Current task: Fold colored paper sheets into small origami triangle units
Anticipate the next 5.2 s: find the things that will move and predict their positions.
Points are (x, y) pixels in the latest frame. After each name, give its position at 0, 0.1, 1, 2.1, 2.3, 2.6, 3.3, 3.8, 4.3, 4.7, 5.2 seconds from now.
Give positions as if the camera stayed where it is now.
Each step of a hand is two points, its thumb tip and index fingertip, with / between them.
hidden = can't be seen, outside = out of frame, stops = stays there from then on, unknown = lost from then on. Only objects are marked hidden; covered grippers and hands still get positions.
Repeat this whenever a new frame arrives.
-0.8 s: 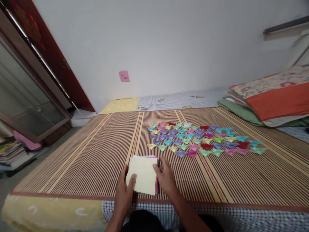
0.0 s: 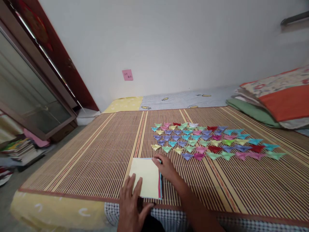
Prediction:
pale yellow paper sheet: (145, 178) (145, 178) (148, 179) (167, 148) (169, 146) (170, 145) (170, 147) (171, 147) (169, 145) (168, 139) (166, 135)
left hand: (145, 197)/(142, 179) (142, 195)/(137, 179) (133, 184)/(133, 185) (155, 140)/(153, 148) (161, 143)/(161, 142) (160, 141)/(161, 140) (161, 145)/(160, 140) (156, 143)/(155, 136) (160, 144)/(159, 148) (158, 142)/(158, 149) (160, 140)/(156, 140)
right hand: (154, 158)/(153, 158) (158, 157)/(155, 156) (157, 172)/(155, 163) (176, 142)/(175, 146) (179, 140)/(179, 145) (179, 140)/(182, 146) (180, 140)/(182, 144) (182, 141)/(183, 142) (182, 141)/(184, 145) (182, 140)/(183, 146) (178, 142)/(180, 146)

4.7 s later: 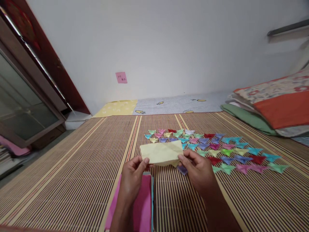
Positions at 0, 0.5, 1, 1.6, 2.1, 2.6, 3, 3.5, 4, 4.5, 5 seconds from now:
pale yellow paper sheet: (162, 153) (159, 148) (156, 153) (158, 156) (155, 154) (152, 154) (152, 149) (153, 151) (148, 149) (149, 150) (164, 161)
left hand: (150, 158)/(150, 165) (152, 155)/(147, 154) (155, 156)/(152, 156) (159, 158)/(159, 162) (153, 156)/(154, 160) (151, 154)/(153, 158) (153, 155)/(153, 152) (158, 156)/(157, 154) (149, 154)/(146, 153) (151, 154)/(148, 154) (165, 161)/(163, 165)
right hand: (178, 154)/(179, 161) (174, 157)/(176, 161) (168, 155)/(172, 146) (171, 154)/(174, 156) (172, 166)/(166, 160) (171, 171)/(160, 162) (167, 160)/(165, 163) (166, 157)/(167, 164) (165, 158)/(168, 159) (163, 160)/(164, 164) (164, 162)/(166, 162)

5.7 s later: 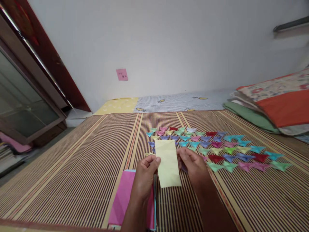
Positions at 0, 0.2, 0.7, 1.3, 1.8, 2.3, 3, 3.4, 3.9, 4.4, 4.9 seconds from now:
pale yellow paper sheet: (168, 164) (168, 163) (166, 158) (171, 165) (168, 174) (172, 183) (153, 157) (150, 154) (152, 149) (152, 148) (173, 155)
left hand: (162, 156)/(161, 164) (160, 155)/(161, 163) (163, 156)/(166, 155) (158, 163)/(163, 164) (161, 165)/(165, 166) (172, 176)/(165, 186) (152, 153)/(151, 151) (149, 153)/(149, 148) (156, 154)/(158, 155) (152, 151)/(152, 149) (167, 162)/(169, 163)
right hand: (178, 149)/(178, 161) (172, 154)/(174, 158) (173, 154)/(177, 159) (188, 146)/(181, 145) (175, 159)/(177, 163) (175, 154)/(177, 155) (166, 159)/(167, 160) (165, 167)/(156, 160) (165, 155)/(167, 160) (167, 155)/(168, 148) (179, 155)/(180, 161)

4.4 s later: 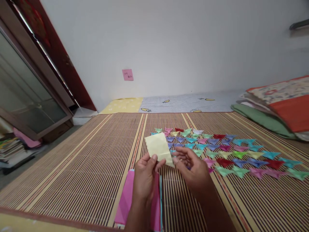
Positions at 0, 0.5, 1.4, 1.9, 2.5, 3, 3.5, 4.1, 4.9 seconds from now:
pale yellow paper sheet: (159, 148) (181, 157) (172, 156) (166, 161) (167, 154) (167, 157) (166, 153) (167, 161) (166, 157)
left hand: (160, 152)/(159, 149) (175, 164)/(177, 164) (166, 158)/(167, 151) (160, 155)/(160, 162) (167, 157)/(168, 166) (171, 162)/(174, 164) (169, 158)/(170, 159) (165, 157)/(167, 157) (167, 159)/(169, 159)
right hand: (175, 156)/(175, 149) (188, 157)/(188, 163) (176, 162)/(172, 158) (175, 170)/(169, 169) (180, 158)/(182, 164) (184, 155)/(187, 149) (180, 156)/(180, 148) (182, 157)/(176, 153) (179, 159)/(179, 159)

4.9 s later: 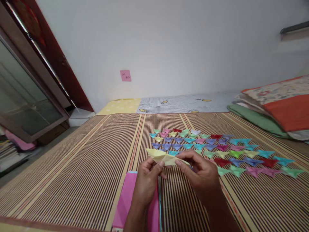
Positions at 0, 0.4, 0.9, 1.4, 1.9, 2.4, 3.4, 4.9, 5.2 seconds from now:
pale yellow paper sheet: (165, 158) (169, 169) (172, 173) (172, 171) (168, 168) (163, 165) (168, 163) (167, 175) (165, 173)
left hand: (166, 161)/(167, 160) (170, 167)/(171, 169) (175, 171)/(178, 172) (170, 167)/(172, 171) (161, 155)/(163, 150) (165, 163)/(163, 150) (164, 166)/(164, 150) (166, 161)/(167, 169) (168, 164)/(170, 166)
right hand: (178, 160)/(177, 160) (176, 162)/(174, 161) (174, 166)/(170, 167) (175, 168)/(176, 171) (171, 161)/(170, 168) (170, 163)/(164, 163) (175, 157)/(173, 161) (169, 161)/(171, 169) (169, 162)/(173, 167)

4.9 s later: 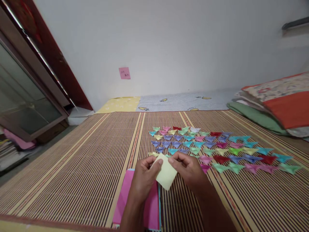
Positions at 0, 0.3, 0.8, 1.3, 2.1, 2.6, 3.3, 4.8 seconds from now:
pale yellow paper sheet: (166, 172) (164, 171) (164, 171) (164, 168) (165, 169) (162, 169) (160, 168) (161, 164)
left hand: (165, 159)/(166, 166) (167, 162)/(169, 163) (163, 161)/(163, 164) (159, 155)/(162, 160) (161, 156)/(164, 161) (156, 154)/(157, 147) (151, 153)/(161, 158) (162, 158)/(161, 163)
right hand: (168, 158)/(170, 166) (168, 159)/(172, 165) (168, 162)/(168, 164) (168, 159)/(167, 159) (169, 156)/(169, 163) (168, 158)/(169, 163) (168, 168)/(166, 162) (163, 158)/(166, 165)

